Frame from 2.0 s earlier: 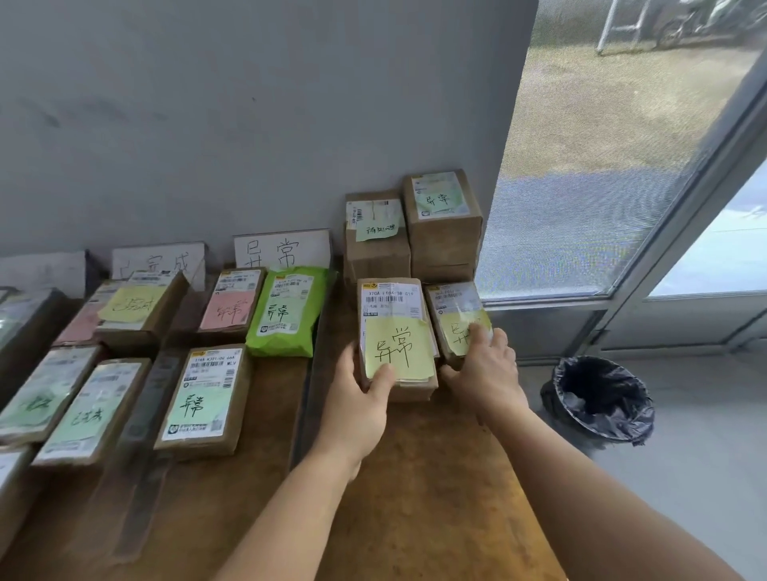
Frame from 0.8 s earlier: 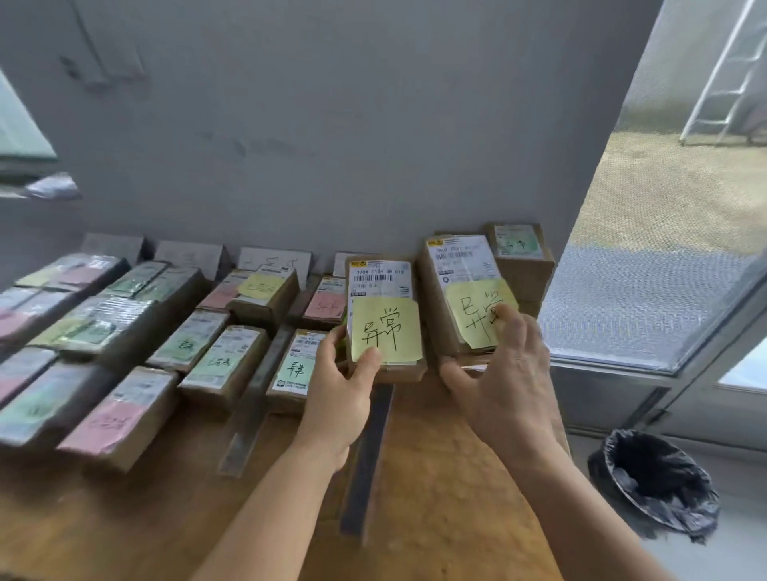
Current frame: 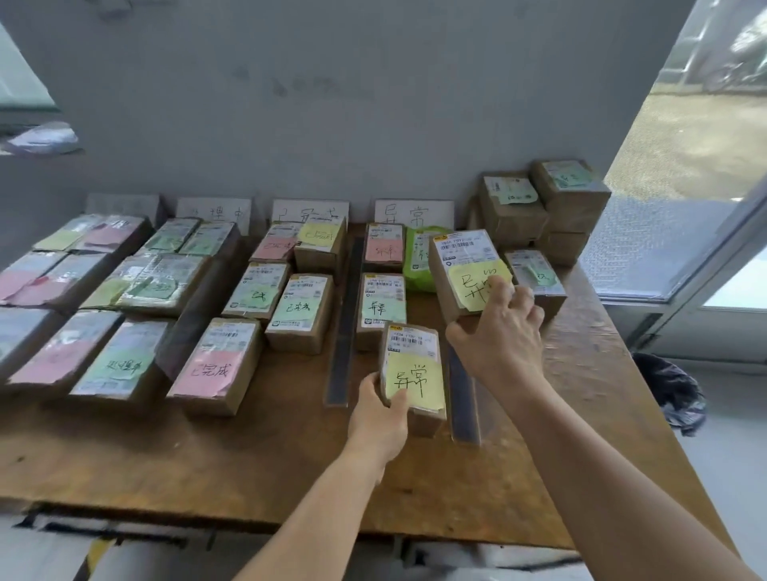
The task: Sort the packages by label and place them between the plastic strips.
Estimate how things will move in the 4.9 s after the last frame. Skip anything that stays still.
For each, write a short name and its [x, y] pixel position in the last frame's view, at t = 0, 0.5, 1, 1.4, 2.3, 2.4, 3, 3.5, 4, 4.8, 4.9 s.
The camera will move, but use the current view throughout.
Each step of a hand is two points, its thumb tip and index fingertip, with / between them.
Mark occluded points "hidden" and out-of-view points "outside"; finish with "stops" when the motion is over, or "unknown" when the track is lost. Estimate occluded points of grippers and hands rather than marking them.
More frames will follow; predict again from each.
flat box with yellow 异常 note: [413, 375] [390, 381] [386, 368] [386, 367] [377, 371] stops
thick box with yellow 异常 note: [470, 273] [452, 296] [437, 305] stops
taped box with green 待处理 note: [513, 206] [513, 206] [513, 206] [513, 206] [513, 206] [513, 206] [513, 206] [513, 206] [516, 202] [522, 164] [512, 165]
large box with green 异常 note: [570, 192] [570, 192] [570, 192] [570, 192] [570, 192] [570, 192] [570, 192] [570, 192] [571, 188] [595, 152] [590, 150]
left hand: [403, 387]/[379, 368] [421, 433]/[416, 380] [417, 414]/[407, 379] [408, 416]/[404, 368] [462, 348]/[457, 288] [478, 333]/[472, 273] [557, 236]/[539, 195] [536, 204]/[505, 182] [528, 214]/[504, 210] [526, 200]/[504, 171] [514, 201]/[495, 173]
right hand: [452, 322]/[495, 277] [435, 346]/[474, 298] [417, 337]/[456, 303] [427, 338]/[442, 317] [460, 307]/[485, 255] [484, 297]/[512, 245] [596, 230]/[616, 193] [585, 197]/[612, 179] [588, 184]/[595, 199] [616, 170]/[619, 166] [612, 166]/[615, 161]

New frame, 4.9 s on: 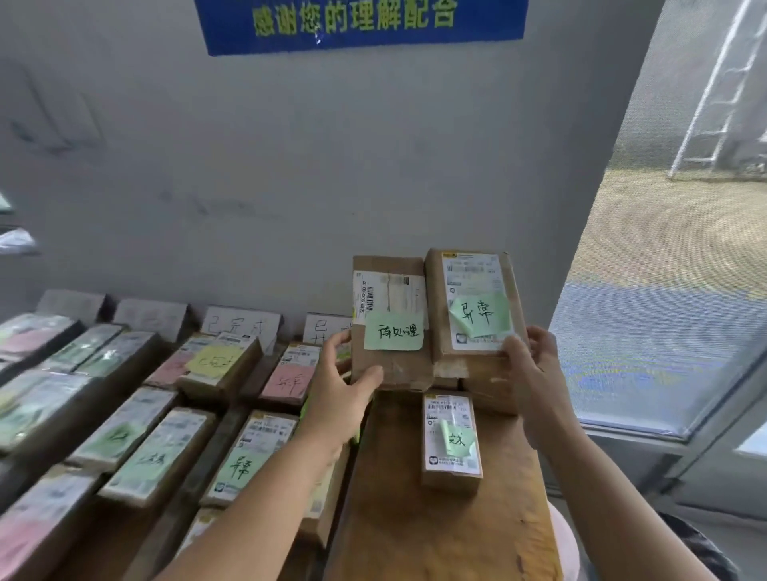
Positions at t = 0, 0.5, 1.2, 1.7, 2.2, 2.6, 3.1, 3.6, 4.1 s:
taped box with green 待处理 note: [391, 320] [240, 383] [89, 550] outside outside outside outside outside outside
large box with green 异常 note: [476, 311] [355, 367] [262, 547] outside outside outside outside outside outside
left hand: [381, 369]/[359, 332] [200, 439]/[185, 396] outside/[2, 558] outside outside outside outside outside outside
right hand: [503, 333]/[508, 327] [364, 403]/[383, 387] outside outside outside outside outside outside outside

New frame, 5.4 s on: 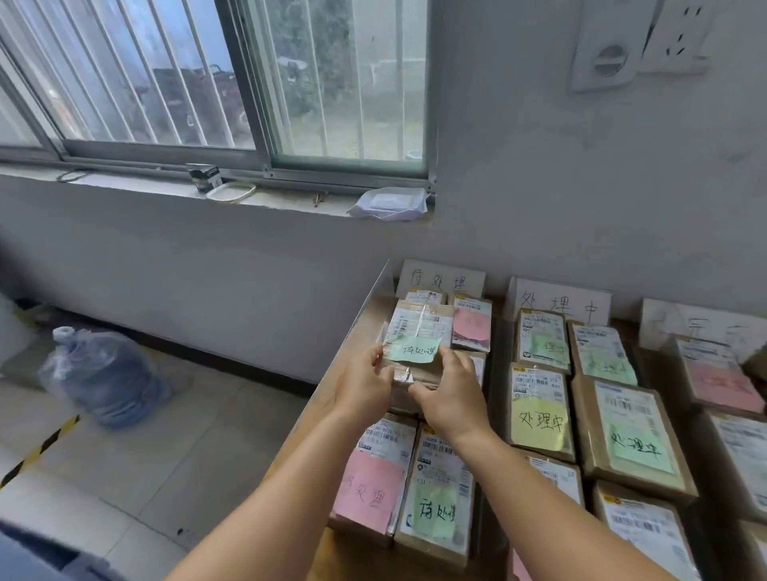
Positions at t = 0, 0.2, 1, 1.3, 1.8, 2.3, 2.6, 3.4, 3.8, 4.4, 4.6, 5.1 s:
left hand: [390, 364]/[395, 344] [387, 368]/[389, 349] [469, 393]/[468, 347] [585, 479]/[586, 413] outside unknown
right hand: [411, 381]/[440, 337] [408, 387]/[435, 348] [474, 416]/[516, 360] [592, 493]/[648, 425] outside unknown

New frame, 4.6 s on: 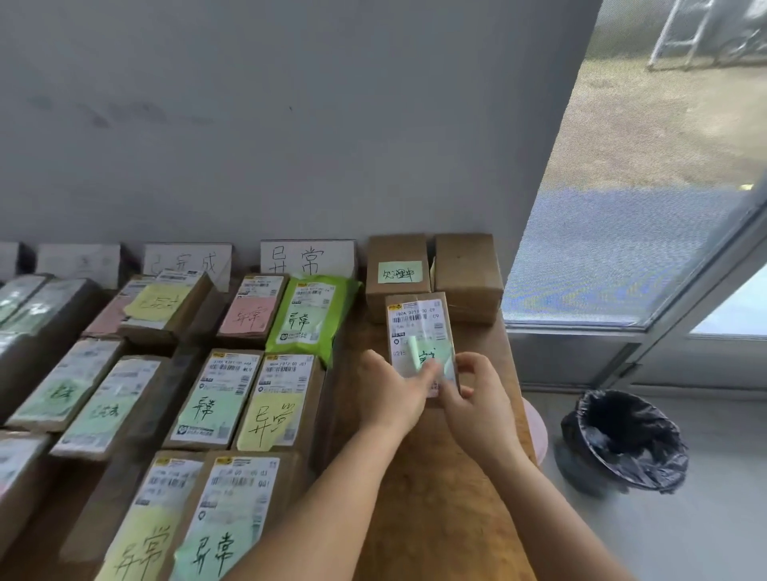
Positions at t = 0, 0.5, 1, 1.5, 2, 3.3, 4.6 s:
small box with green 已完成 note: [421, 341] [410, 307] [321, 253] [314, 256] [307, 265] [261, 343] [31, 580]
plain box with green 处理中 note: [398, 270] [398, 270] [398, 270] [398, 270] [395, 269] [405, 336] outside
left hand: [437, 358]/[393, 361] [392, 319]/[372, 316] [304, 263]/[283, 261] [299, 267]/[282, 262] [293, 276]/[274, 273] [232, 373]/[214, 365] outside
right hand: [437, 373]/[449, 359] [452, 321]/[447, 321] [372, 292]/[398, 259] [365, 285]/[405, 256] [354, 284]/[397, 261] [362, 393]/[421, 342] outside

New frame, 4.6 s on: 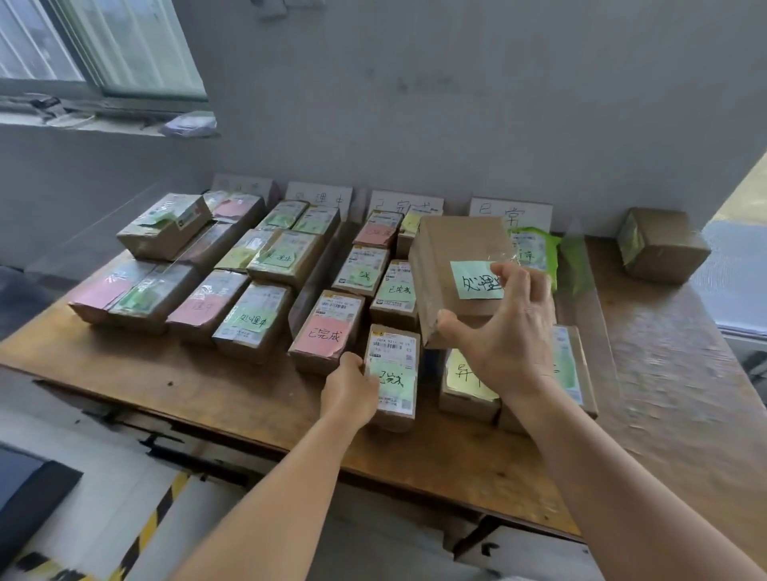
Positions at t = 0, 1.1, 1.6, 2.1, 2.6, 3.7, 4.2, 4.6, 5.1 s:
small box with green 已完成 note: [391, 375] [388, 341] stops
plain box with green 处理中 note: [465, 278] [392, 244] [297, 234] [257, 222] [280, 199] [291, 208] [288, 202] stops
left hand: [373, 369]/[361, 356] [375, 253]/[365, 251] [247, 235]/[243, 229] [189, 200]/[211, 221] [224, 176]/[235, 176] [252, 192]/[253, 195] [266, 226]/[270, 200] [317, 265]/[329, 229] [493, 346]/[503, 292]
right hand: [438, 313]/[492, 264] [365, 276]/[411, 231] [272, 264]/[312, 212] [230, 230]/[236, 206] [262, 199]/[276, 178] [272, 211]/[288, 186] [279, 234]/[302, 204] [330, 271]/[364, 236] [516, 355]/[561, 305]

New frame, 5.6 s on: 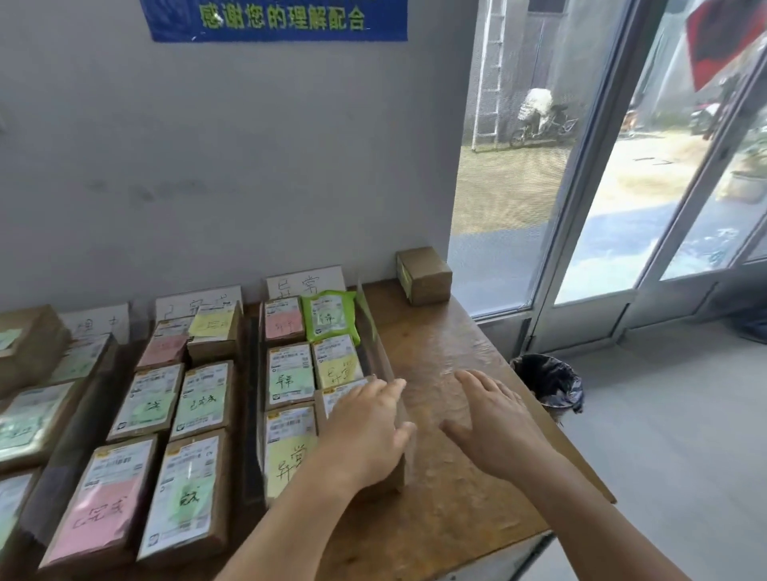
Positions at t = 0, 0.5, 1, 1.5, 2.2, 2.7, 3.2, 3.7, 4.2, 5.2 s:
small box with yellow 已完成 note: [423, 276] [423, 276] [423, 276] [423, 276] [420, 279] [419, 282] [426, 293] [410, 251] [359, 236] [151, 348]
left hand: [416, 412]/[406, 363] [439, 331]/[428, 301] [431, 290]/[414, 273] [424, 282]/[399, 269] [420, 281]/[407, 260] [428, 293]/[410, 268] [427, 285]/[408, 287] [415, 255]/[392, 254] [355, 252]/[344, 244] [99, 363]/[104, 350]
right hand: [437, 412]/[455, 358] [464, 332]/[480, 300] [462, 287]/[467, 268] [437, 275]/[446, 255] [432, 283]/[435, 282] [426, 277]/[441, 297] [444, 283]/[447, 292] [442, 255]/[435, 264] [398, 245]/[388, 252] [159, 351]/[168, 319]

